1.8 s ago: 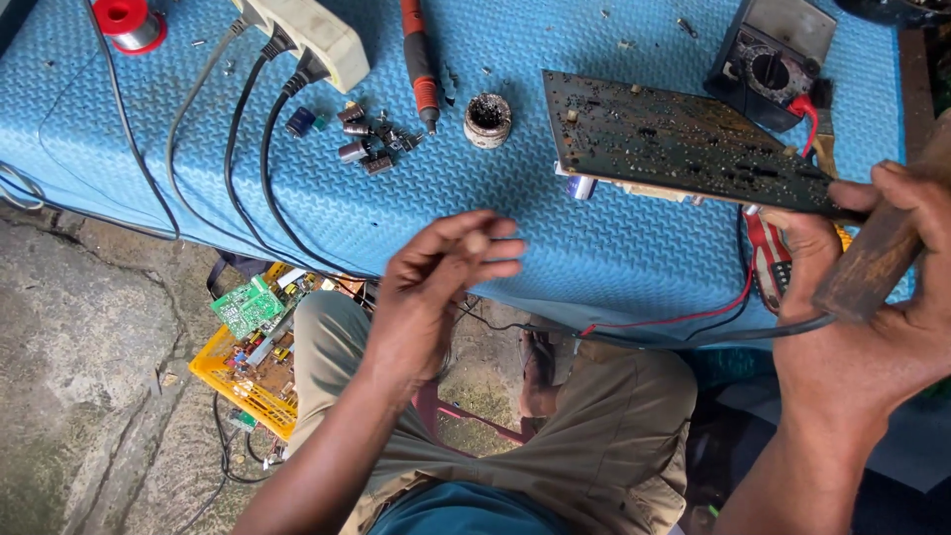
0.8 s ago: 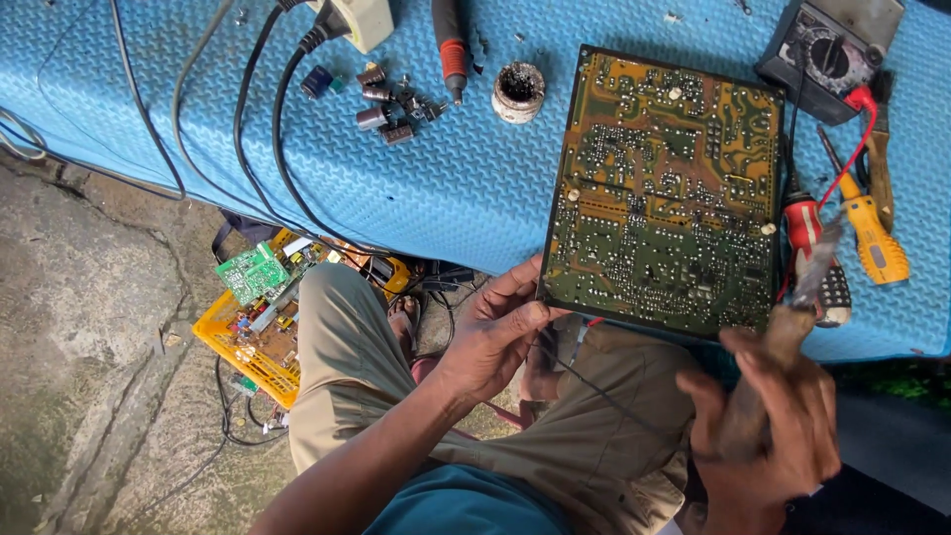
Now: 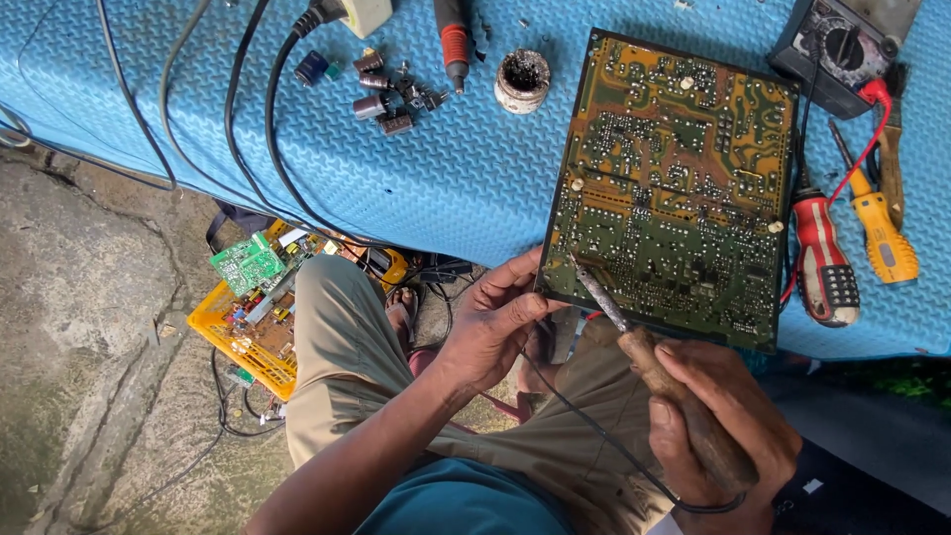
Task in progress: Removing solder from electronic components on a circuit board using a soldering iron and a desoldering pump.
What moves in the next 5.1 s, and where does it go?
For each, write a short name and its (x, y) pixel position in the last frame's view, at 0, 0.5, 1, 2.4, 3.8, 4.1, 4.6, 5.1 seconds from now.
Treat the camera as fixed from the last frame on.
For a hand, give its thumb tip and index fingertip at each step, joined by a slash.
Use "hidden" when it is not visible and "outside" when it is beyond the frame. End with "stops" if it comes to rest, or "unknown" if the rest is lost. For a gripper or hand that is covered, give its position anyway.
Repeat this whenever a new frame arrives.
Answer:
green and brown circuit board: (672, 187) (668, 183) (668, 183) (659, 179) stops
wooden-handled soldering iron: (649, 364) (643, 357) (636, 358) (574, 103) (635, 326) (659, 334) (637, 333) (630, 330)
left hand: (540, 305)/(546, 253) (540, 299)/(551, 249) (541, 301)/(544, 249) (526, 275)/(539, 232) (525, 276)/(531, 235) stops
right hand: (664, 401)/(665, 357) (654, 390)/(655, 349) (644, 394)/(644, 355) (571, 105)/(568, 88) (643, 357)/(636, 331) (665, 365)/(673, 335) (646, 362)/(654, 333) (641, 363)/(645, 330)

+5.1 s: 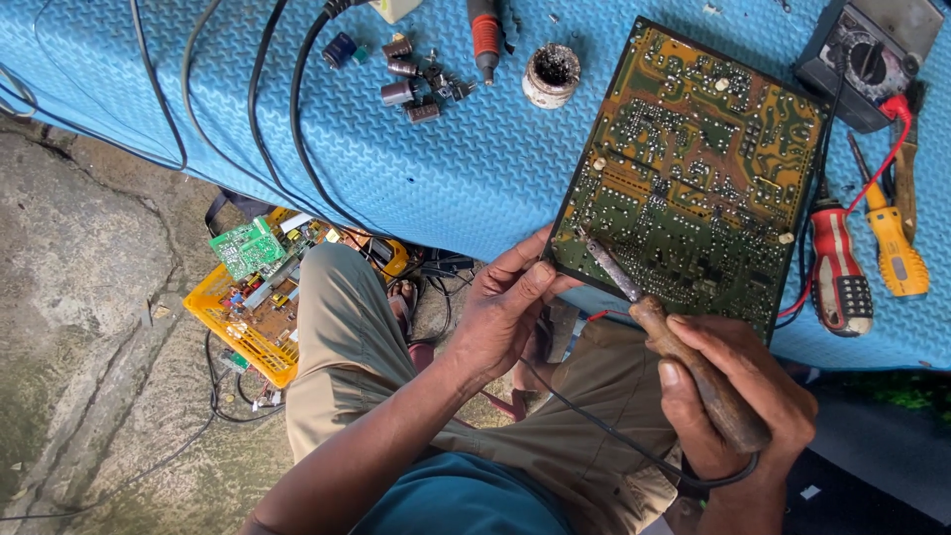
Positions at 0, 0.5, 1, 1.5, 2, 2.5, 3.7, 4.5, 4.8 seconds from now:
wooden-handled soldering iron: (661, 330) (661, 334) (663, 331) (663, 327) (666, 329) (662, 334) (645, 342) stops
right hand: (671, 363)/(676, 331) (671, 364)/(675, 332) (671, 358)/(672, 333) (669, 356)/(663, 332) (663, 368)/(668, 327) (667, 364)/(677, 338) (655, 373)/(662, 337) stops

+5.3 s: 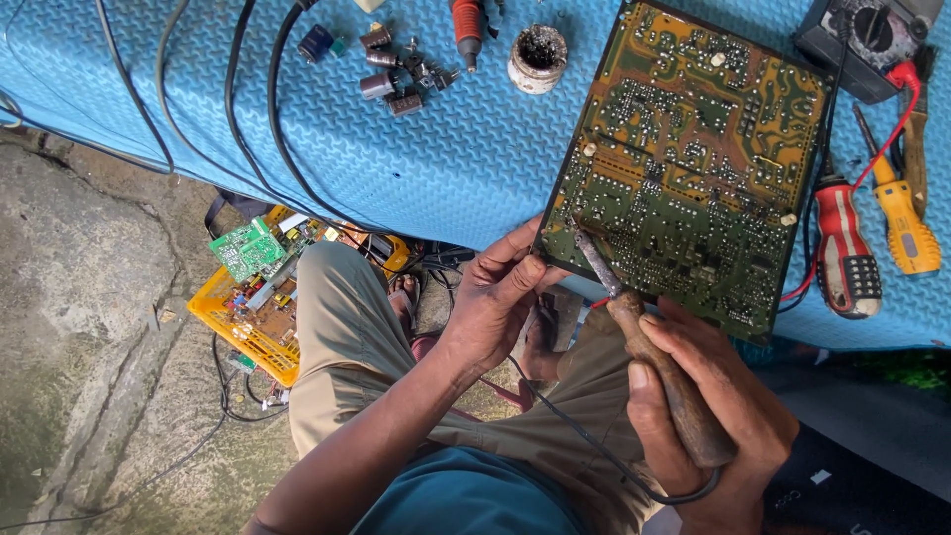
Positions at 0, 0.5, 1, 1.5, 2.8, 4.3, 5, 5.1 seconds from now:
wooden-handled soldering iron: (639, 331) (638, 329) (636, 331) (638, 331) (641, 330) (641, 321) (643, 352) (642, 348)
right hand: (645, 368)/(650, 329) (643, 364)/(651, 326) (640, 365)/(649, 327) (645, 368)/(651, 326) (647, 367)/(657, 322) (646, 356)/(657, 313) (649, 388)/(660, 342) (647, 381)/(659, 340)

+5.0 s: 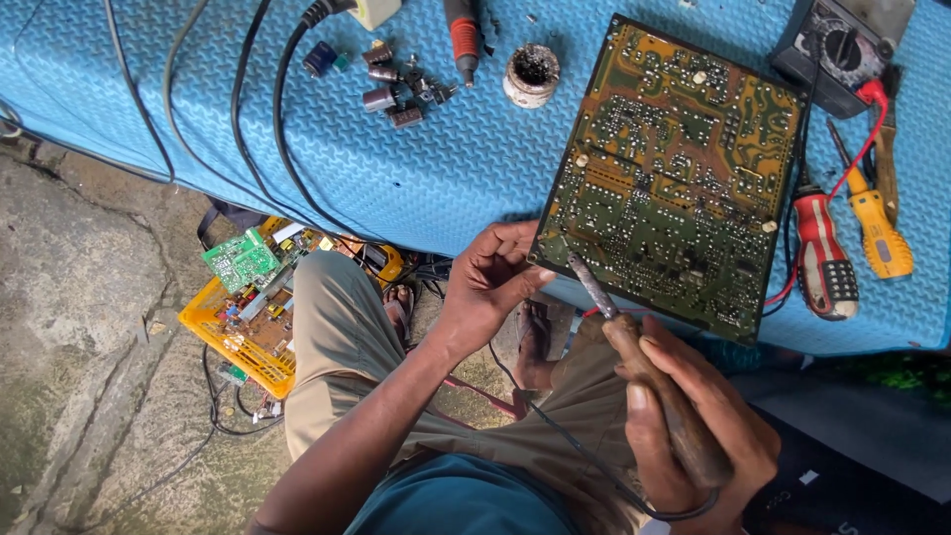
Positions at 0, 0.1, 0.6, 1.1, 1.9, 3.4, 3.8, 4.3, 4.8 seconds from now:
wooden-handled soldering iron: (635, 352) (633, 349) (649, 315) (594, 105) (606, 132) (652, 334) (652, 339) (656, 337) (647, 335)
right hand: (641, 387)/(650, 343) (639, 381)/(649, 341) (660, 352)/(675, 295) (591, 112)/(588, 82) (607, 155)/(610, 116) (667, 367)/(669, 328) (668, 370)/(669, 331) (671, 368)/(670, 331) (660, 366)/(666, 327)

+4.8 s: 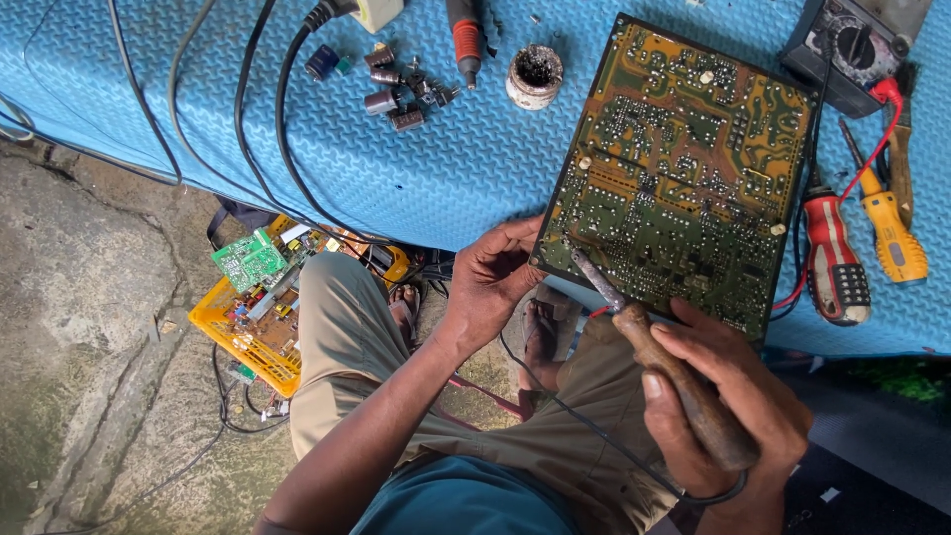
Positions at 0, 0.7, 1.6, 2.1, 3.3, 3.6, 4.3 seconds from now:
wooden-handled soldering iron: (646, 340) (568, 360) (622, 355) (623, 347) (637, 356) (625, 354) (625, 355)
right hand: (660, 372)/(666, 332) (547, 397)/(575, 366) (612, 395)/(644, 360) (618, 386)/(626, 350) (634, 395)/(649, 363) (622, 394)/(638, 361) (628, 398)/(638, 361)

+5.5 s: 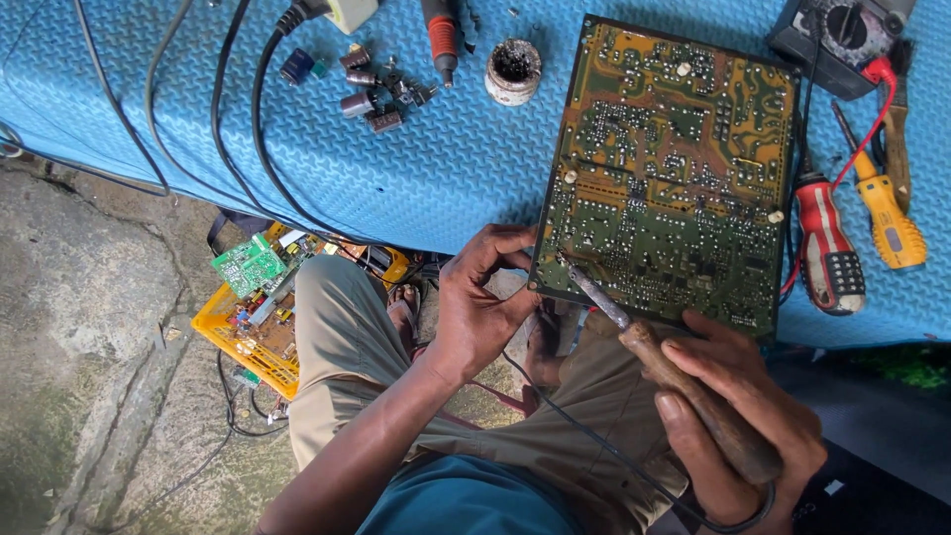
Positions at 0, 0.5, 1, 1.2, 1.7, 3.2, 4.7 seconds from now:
left hand: (553, 274)/(541, 242) (560, 280)/(546, 242) (566, 279)/(547, 211) (566, 283)/(549, 205) (565, 280)/(546, 199) (557, 269)/(566, 228) (528, 286)/(570, 218)
right hand: (667, 389)/(672, 348) (680, 398)/(681, 352) (680, 403)/(680, 357) (679, 403)/(678, 357) (671, 409)/(668, 357) stops

